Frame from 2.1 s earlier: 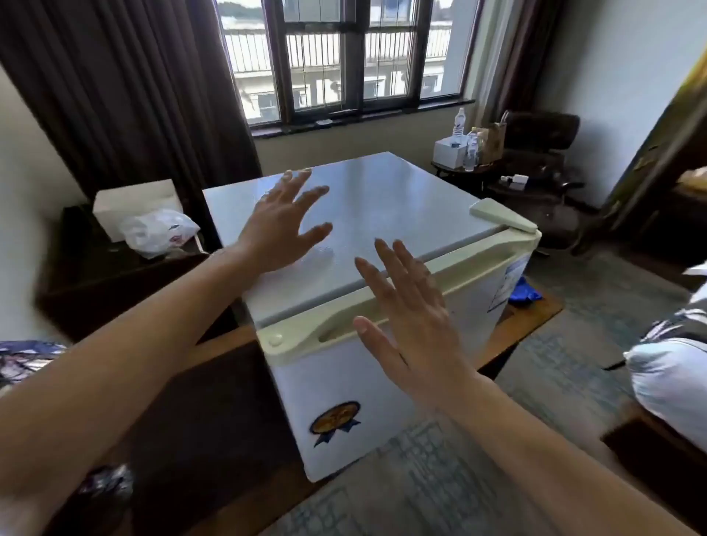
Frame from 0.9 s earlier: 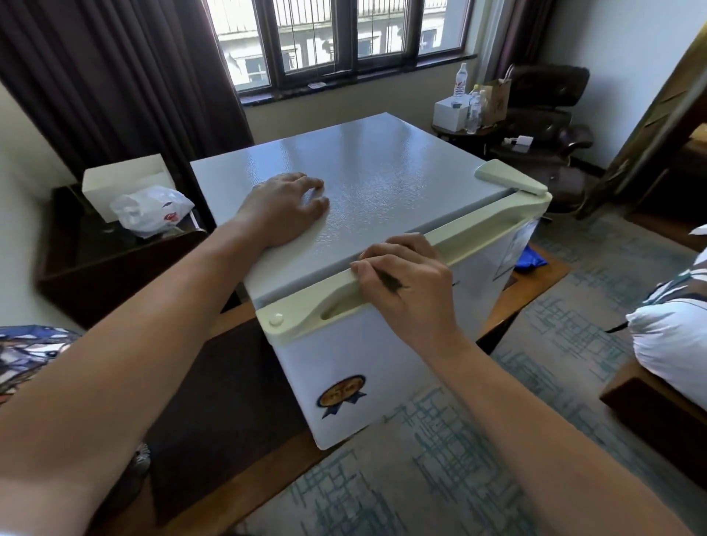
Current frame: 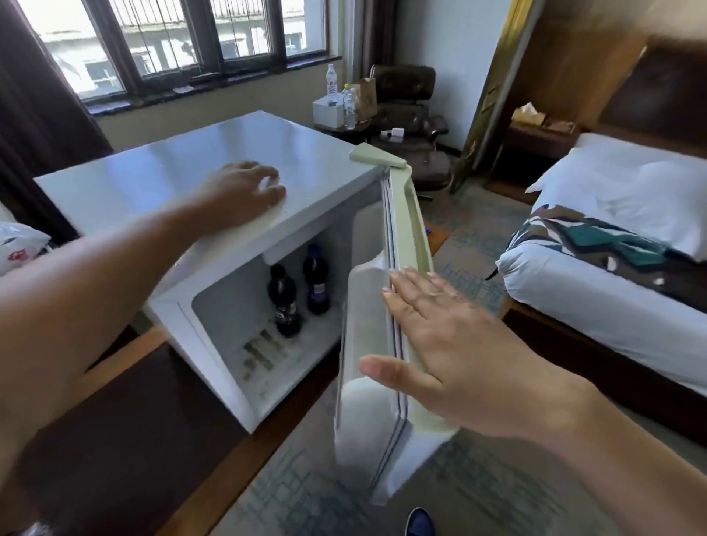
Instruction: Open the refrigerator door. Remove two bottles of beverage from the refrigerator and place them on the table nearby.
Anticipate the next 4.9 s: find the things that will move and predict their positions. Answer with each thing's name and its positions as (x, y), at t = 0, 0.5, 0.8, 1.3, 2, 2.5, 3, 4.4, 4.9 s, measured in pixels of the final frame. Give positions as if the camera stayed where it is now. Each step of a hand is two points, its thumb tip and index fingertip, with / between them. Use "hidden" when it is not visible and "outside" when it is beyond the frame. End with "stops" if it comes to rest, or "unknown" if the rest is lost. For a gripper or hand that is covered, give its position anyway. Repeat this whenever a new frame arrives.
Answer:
white mini fridge door: (387, 332) (450, 330) (479, 317) (494, 284) (491, 269) (490, 268) (448, 297) stops
left hand: (286, 188)/(275, 177) (285, 180)/(276, 175) (283, 179)/(275, 173) (287, 178)/(275, 163) (287, 179)/(276, 164) (292, 181)/(283, 172) (312, 221)/(302, 192) (309, 334)/(270, 310) (295, 323)/(257, 306)
right hand: (368, 360)/(383, 275) (422, 328)/(483, 261) (463, 278)/(536, 235) (502, 236)/(564, 201) (503, 203)/(562, 184) (501, 219)/(543, 188) (474, 245)/(472, 212) (362, 312)/(361, 272) (338, 299)/(341, 269)

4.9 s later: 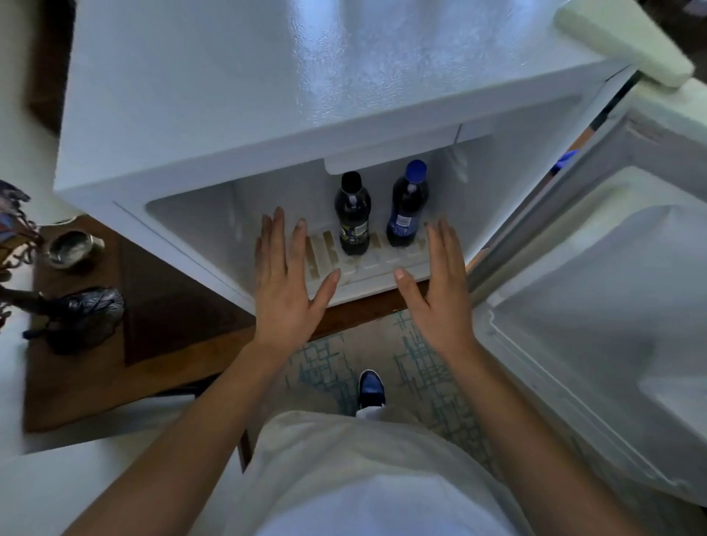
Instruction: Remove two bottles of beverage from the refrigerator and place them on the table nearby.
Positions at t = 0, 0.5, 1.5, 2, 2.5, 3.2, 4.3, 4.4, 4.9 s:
cola bottle with black cap: (352, 214) (352, 214) (349, 210) (348, 212) (337, 266) (221, 379) (118, 363) (123, 363) (127, 364)
cola bottle with blue cap: (408, 204) (408, 204) (408, 200) (409, 213) (408, 245) (289, 345) (162, 338) (166, 341) (169, 345)
left hand: (332, 264)/(297, 221) (345, 255)/(313, 218) (369, 220)/(331, 188) (366, 220)/(335, 191) (353, 271)/(320, 244) (203, 381)/(173, 349) (107, 376)/(63, 347) (110, 375)/(72, 347) (111, 376)/(74, 352)
right hand: (399, 265)/(433, 222) (403, 251)/(441, 219) (396, 213)/(433, 189) (401, 223)/(433, 199) (399, 258)/(429, 222) (278, 364)/(267, 311) (145, 363)/(137, 318) (149, 364)/(141, 320) (153, 369)/(148, 325)

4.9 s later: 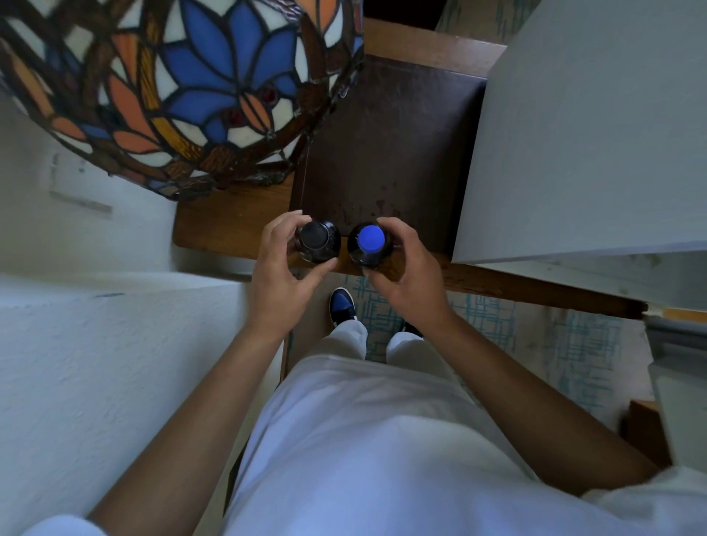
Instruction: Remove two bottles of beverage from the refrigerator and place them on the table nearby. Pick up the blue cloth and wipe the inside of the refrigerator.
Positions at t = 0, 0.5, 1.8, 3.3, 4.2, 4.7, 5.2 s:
cola bottle with black cap: (318, 241) (317, 237) (306, 218) (306, 218) hidden hidden hidden
left hand: (333, 263)/(306, 217) (329, 261)/(307, 217) outside/(570, 498) outside outside outside outside
right hand: (367, 272)/(381, 222) (373, 280)/(397, 222) outside outside outside outside outside

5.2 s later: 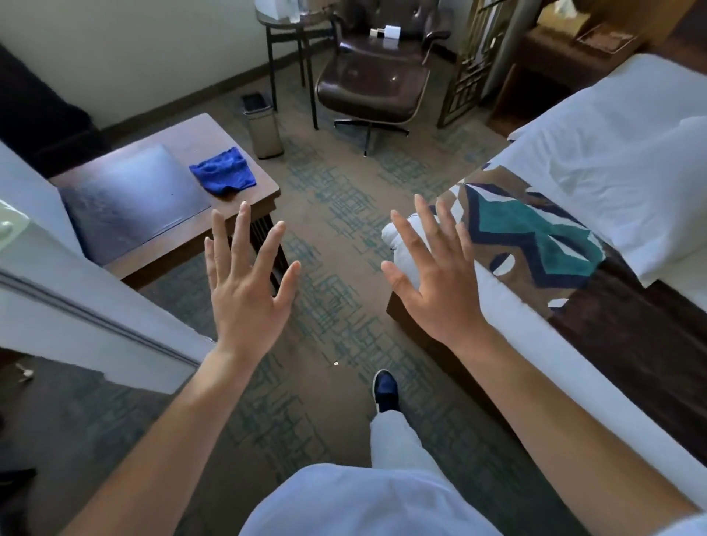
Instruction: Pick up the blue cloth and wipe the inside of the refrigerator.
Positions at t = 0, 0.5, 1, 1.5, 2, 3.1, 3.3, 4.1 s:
blue cloth: (223, 172) (223, 172) (223, 172) (223, 172) (223, 172) (224, 168) (227, 171) (177, 134)
left hand: (295, 258)/(277, 223) (281, 168)/(262, 143) (242, 122)/(220, 101) (193, 99)/(169, 81) (184, 142)/(154, 131) (205, 163)/(195, 159) (210, 165)/(205, 168) (164, 142)/(160, 143)
right hand: (388, 257)/(400, 211) (376, 154)/(377, 117) (310, 104)/(306, 69) (250, 69)/(248, 39) (227, 116)/(223, 101) (230, 155)/(220, 145) (229, 154)/(223, 154) (191, 127)/(182, 126)

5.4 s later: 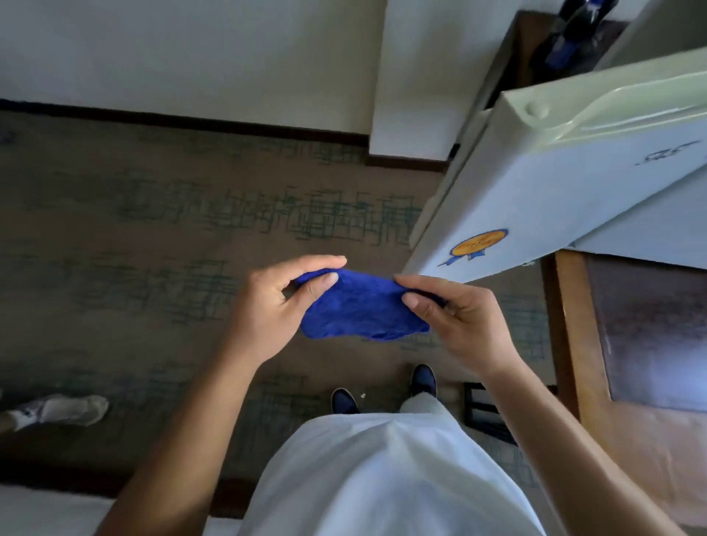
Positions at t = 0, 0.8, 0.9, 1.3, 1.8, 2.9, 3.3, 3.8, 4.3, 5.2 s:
blue cloth: (362, 306) (209, 143) (205, 119) (196, 71) outside outside outside outside outside (623, 66)
left hand: (330, 275)/(342, 258) (173, 117)/(174, 97) (171, 90)/(172, 69) (170, 39)/(173, 22) outside outside outside outside outside (627, 56)/(644, 55)
right hand: (408, 301)/(403, 284) (245, 132)/(237, 112) (242, 113)/(235, 92) (232, 67)/(224, 47) outside outside outside outside (560, 23)/(574, 11) (632, 81)/(642, 82)

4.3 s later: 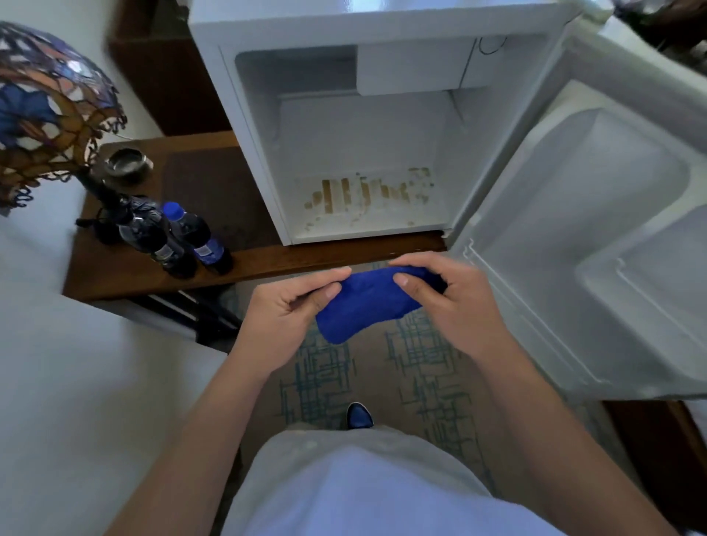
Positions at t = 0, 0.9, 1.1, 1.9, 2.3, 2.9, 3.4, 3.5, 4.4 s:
blue cloth: (370, 301) (369, 199) (373, 199) (382, 192) (385, 198) (384, 207) (384, 199) (383, 196) (388, 202)
left hand: (333, 289)/(345, 268) (339, 193)/(356, 178) (344, 191)/(361, 179) (358, 180)/(374, 174) (368, 173)/(378, 174) (369, 174)/(374, 177) (364, 180)/(364, 164) (356, 180)/(355, 162) (272, 154)/(228, 100)
right hand: (401, 277)/(390, 262) (396, 191)/(390, 182) (400, 186)/(394, 177) (403, 174)/(399, 173) (408, 176)/(406, 173) (406, 186)/(406, 184) (407, 186)/(412, 174) (406, 185)/(410, 171) (368, 206)/(380, 191)

